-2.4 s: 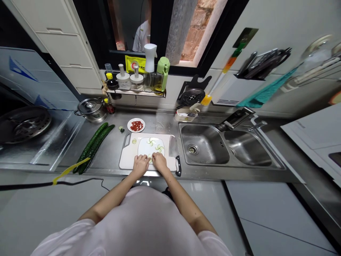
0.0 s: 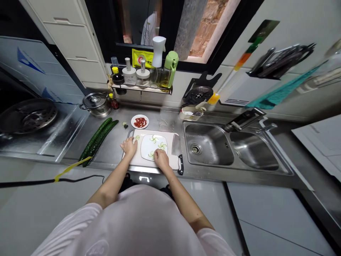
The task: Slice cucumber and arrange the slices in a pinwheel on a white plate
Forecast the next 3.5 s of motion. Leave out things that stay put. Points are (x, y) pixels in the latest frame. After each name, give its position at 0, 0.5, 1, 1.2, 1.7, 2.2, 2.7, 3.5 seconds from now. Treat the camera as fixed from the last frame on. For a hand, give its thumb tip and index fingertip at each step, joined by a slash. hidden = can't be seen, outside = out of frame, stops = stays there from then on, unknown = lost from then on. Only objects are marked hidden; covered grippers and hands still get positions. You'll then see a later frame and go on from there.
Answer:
thin round cucumber slice: (137, 138) (137, 138) (137, 137) (139, 137) (146, 134) (150, 134) (153, 133) (152, 132)
left hand: (135, 141)/(134, 139) (137, 139)/(135, 139) (137, 138)/(137, 138) (139, 137)/(137, 137) (145, 135)/(142, 134) (148, 136)/(146, 134) (146, 134)/(145, 134) (150, 132)/(150, 131)
right hand: (156, 153)/(155, 154) (161, 154)/(159, 154) (160, 153)/(158, 153) (161, 152)/(158, 153) (160, 141)/(157, 141) (154, 133)/(152, 132) (155, 132)/(154, 134) (155, 133)/(154, 135)

